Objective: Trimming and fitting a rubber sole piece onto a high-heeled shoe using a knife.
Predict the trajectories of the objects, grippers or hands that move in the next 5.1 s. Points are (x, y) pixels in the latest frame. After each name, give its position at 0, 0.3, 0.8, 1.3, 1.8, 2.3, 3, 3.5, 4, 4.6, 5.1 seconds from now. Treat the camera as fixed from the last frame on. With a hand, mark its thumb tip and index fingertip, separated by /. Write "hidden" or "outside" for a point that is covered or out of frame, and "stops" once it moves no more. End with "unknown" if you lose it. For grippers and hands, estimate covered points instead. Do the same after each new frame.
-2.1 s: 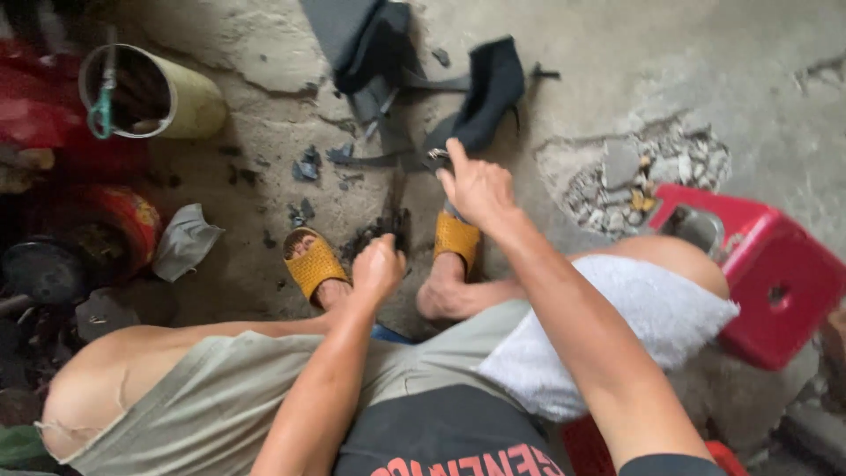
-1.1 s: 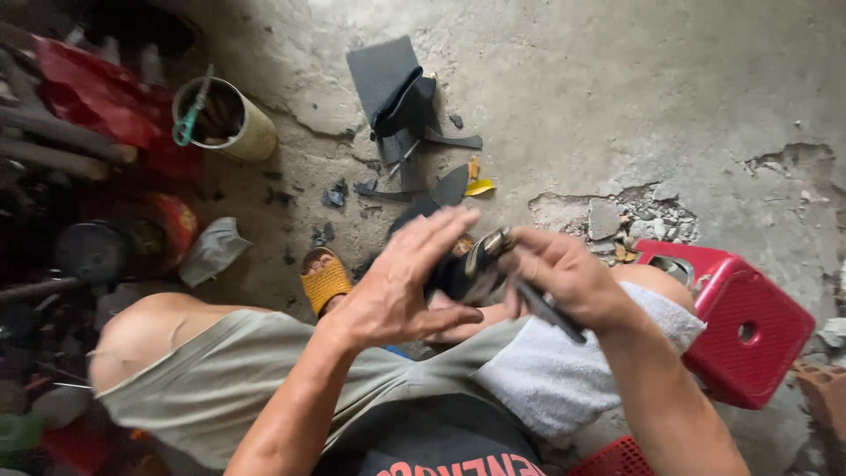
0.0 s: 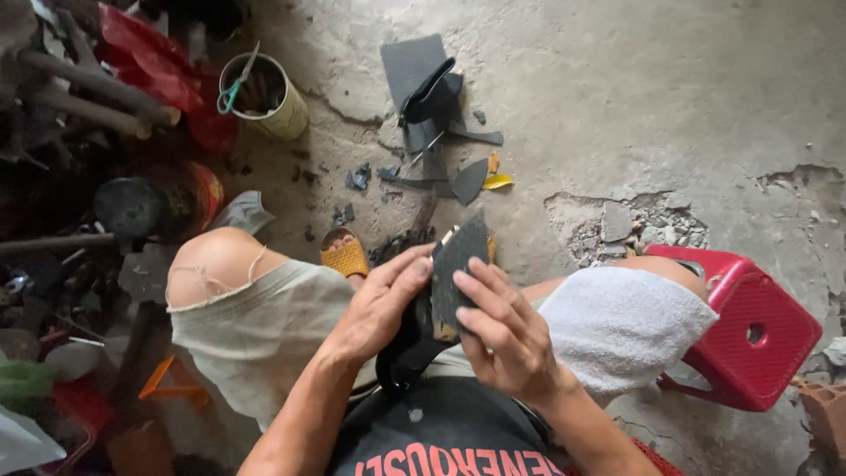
black high-heeled ankle boot: (415, 331) (408, 332) (402, 322) (393, 320) (412, 343) (416, 345) (421, 338) (414, 307) (425, 303) (431, 294) (441, 310)
black rubber sole piece: (457, 271) (455, 290) (444, 288) (432, 284) (444, 326) (447, 333) (448, 329) (458, 275) (465, 263) (463, 283) (460, 307)
left hand: (426, 263)/(450, 248) (417, 274)/(447, 268) (408, 256)/(437, 255) (410, 246)/(435, 255) (425, 307)/(451, 277) (428, 312)/(456, 290) (433, 302)/(459, 283) (436, 243)/(455, 252) (448, 232)/(459, 256) (445, 259)/(473, 253) (447, 293)/(467, 276)
right hand: (464, 329)/(461, 313) (455, 350)/(472, 305) (430, 343)/(460, 273) (417, 337)/(445, 273) (419, 387)/(458, 324) (412, 386)/(465, 326) (410, 375)/(465, 305) (451, 314)/(468, 243) (458, 293)/(471, 233) (437, 329)/(479, 270) (433, 350)/(475, 296)

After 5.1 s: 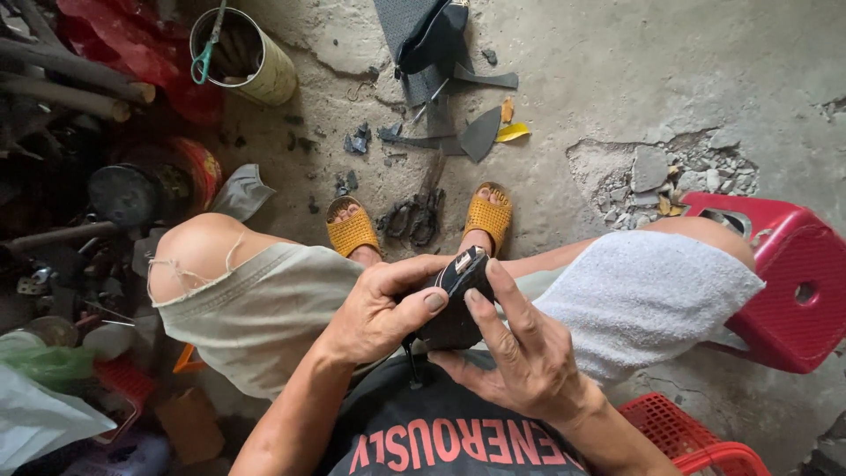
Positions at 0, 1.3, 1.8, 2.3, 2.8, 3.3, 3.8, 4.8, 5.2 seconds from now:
black high-heeled ankle boot: (439, 311) (424, 289) (410, 279) (438, 271) (449, 295) (449, 298) (450, 295) (446, 291) (457, 294)
black rubber sole piece: (460, 307) (461, 239) (448, 241) (466, 266) (421, 246) (428, 245) (434, 240) (446, 230) (460, 272)
left hand: (442, 296)/(468, 269) (429, 210)/(446, 211) (423, 220)/(444, 232) (472, 289)/(458, 272) (399, 223)/(422, 211) (408, 222)/(414, 219) (419, 221)/(421, 222) (444, 210)/(448, 213) (444, 269)/(465, 247)
right hand: (434, 349)/(475, 297) (451, 280)/(456, 203) (436, 290)/(451, 208) (447, 312)/(469, 277) (474, 305)/(465, 236) (459, 292)/(468, 239) (471, 279)/(487, 229) (456, 272)/(461, 238) (454, 326)/(493, 262)

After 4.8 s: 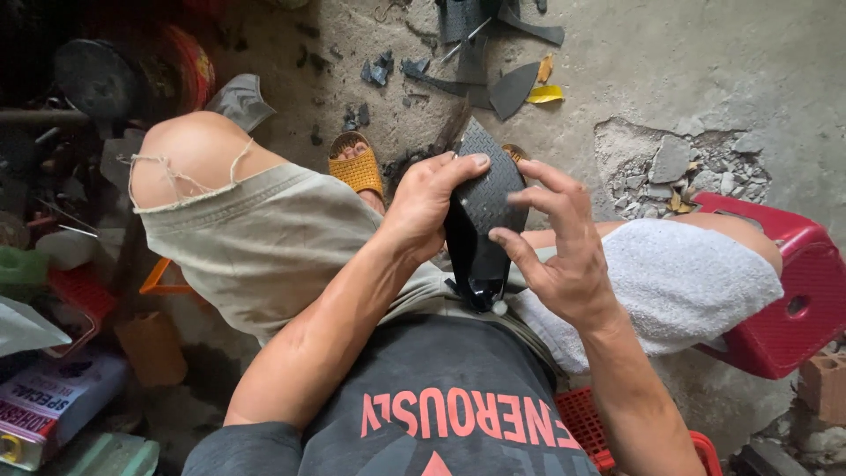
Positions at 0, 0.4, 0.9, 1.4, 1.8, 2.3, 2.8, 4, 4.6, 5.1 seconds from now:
black high-heeled ankle boot: (476, 251) (506, 256) (510, 234) (514, 244) (501, 244) (498, 256) (493, 246) (465, 231) (488, 252) (510, 250)
black rubber sole piece: (488, 185) (515, 232) (539, 224) (545, 237) (529, 243) (517, 253) (512, 239) (499, 168) (538, 227) (532, 257)
left hand: (486, 163)/(487, 168) (501, 226)/(518, 206) (533, 250)/(525, 234) (529, 270)/(531, 238) (516, 278)/(519, 245) (494, 232)/(513, 231) (498, 213)/(516, 212) (465, 177)/(483, 165) (514, 286)/(524, 221) (526, 320)/(538, 232)
right hand: (495, 232)/(511, 196) (490, 290)/(568, 226) (503, 286)/(520, 260) (516, 291)/(537, 264) (498, 298)/(524, 269) (494, 295)/(531, 245) (491, 284)/(529, 220) (503, 213)/(488, 130) (530, 291)/(537, 182) (509, 305)/(550, 266)

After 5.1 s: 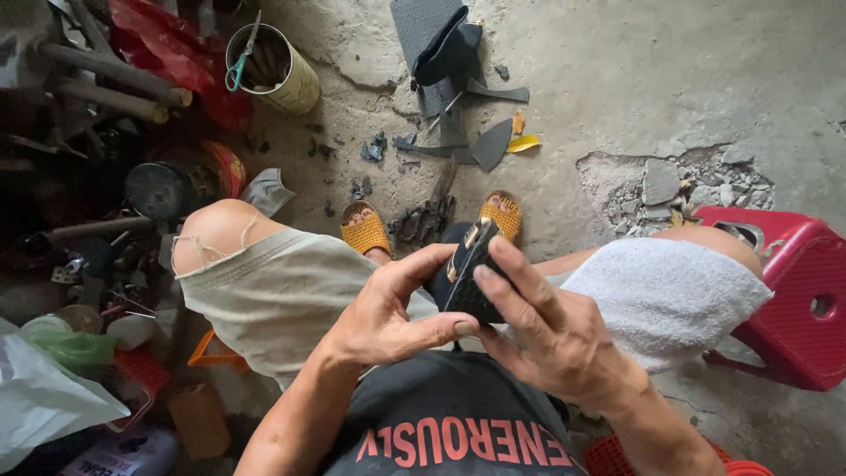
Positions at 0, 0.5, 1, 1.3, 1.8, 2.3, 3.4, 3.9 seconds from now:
black high-heeled ankle boot: (456, 271) (460, 268) (465, 257) (463, 256) (451, 281) (465, 276) (480, 280) (493, 308)
black rubber sole piece: (476, 275) (484, 262) (428, 228) (419, 228) (437, 228) (456, 221) (473, 230) (492, 273)
left hand: (470, 326)/(478, 253) (480, 296)/(472, 271) (403, 210)/(414, 208) (398, 214)/(408, 211) (427, 207)/(419, 181) (451, 201)/(445, 180) (473, 269)/(476, 199) (485, 320)/(496, 221)
right hand: (475, 323)/(484, 278) (473, 313)/(475, 279) (446, 272)/(482, 207) (447, 274)/(475, 215) (452, 273)/(468, 220) (471, 241)/(476, 220) (508, 256)/(493, 236) (515, 317)/(513, 243)

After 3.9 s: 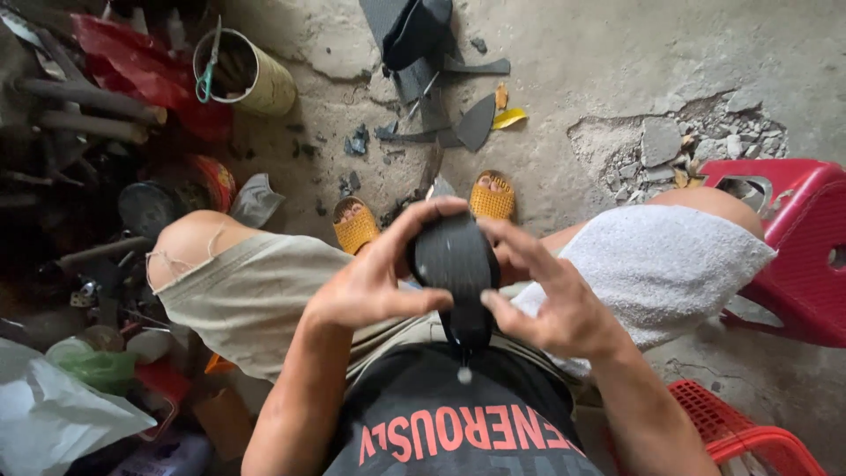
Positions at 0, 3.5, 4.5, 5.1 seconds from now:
black high-heeled ankle boot: (418, 34) (418, 34) (418, 34) (384, 83)
black rubber sole piece: (475, 123) (456, 111) (493, 63) (485, 49)
left hand: (451, 307)/(457, 203) (136, 239)/(87, 224) (400, 64)/(371, 15) (339, 121)/(349, 124)
right hand: (486, 301)/(473, 225) (452, 66)/(460, 77) (484, 27)/(490, 16) (516, 19)/(504, 19)

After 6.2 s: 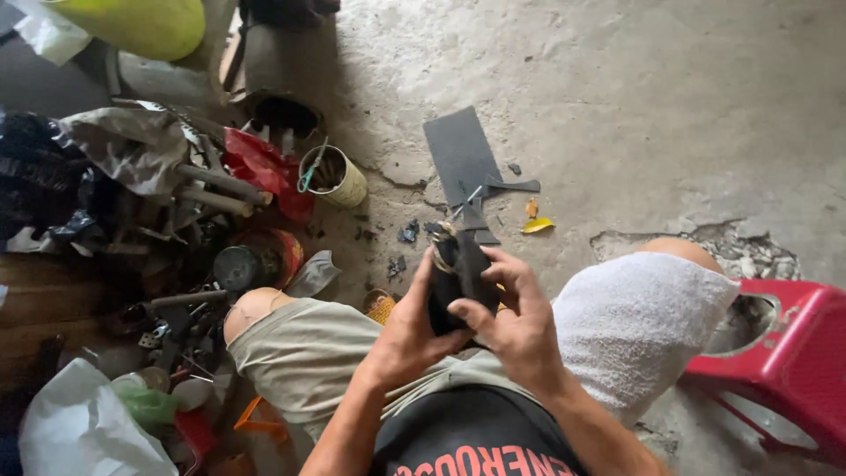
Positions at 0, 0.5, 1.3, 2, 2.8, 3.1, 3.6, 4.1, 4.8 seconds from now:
black high-heeled ankle boot: (449, 280) (437, 293) (442, 314) (458, 331) (455, 337) (457, 327) (460, 323) (469, 326) (459, 311)
black rubber sole piece: (478, 268) (471, 275) (464, 299) (483, 321) (484, 304) (482, 276) (485, 275) (489, 305) (478, 326)
left hand: (470, 334)/(435, 249) (456, 334)/(427, 249) (443, 351)/(442, 261) (443, 332)/(465, 282) (449, 305)/(468, 268) (450, 277)/(469, 254) (457, 275)/(474, 253) (455, 318)/(474, 285) (449, 330)/(470, 303)
right hand: (458, 305)/(488, 275) (447, 301)/(478, 270) (455, 359)/(473, 275) (468, 386)/(495, 296) (477, 361)/(488, 267) (478, 314)/(485, 244) (477, 311)/(487, 244) (476, 359)/(494, 275) (460, 364)/(478, 320)

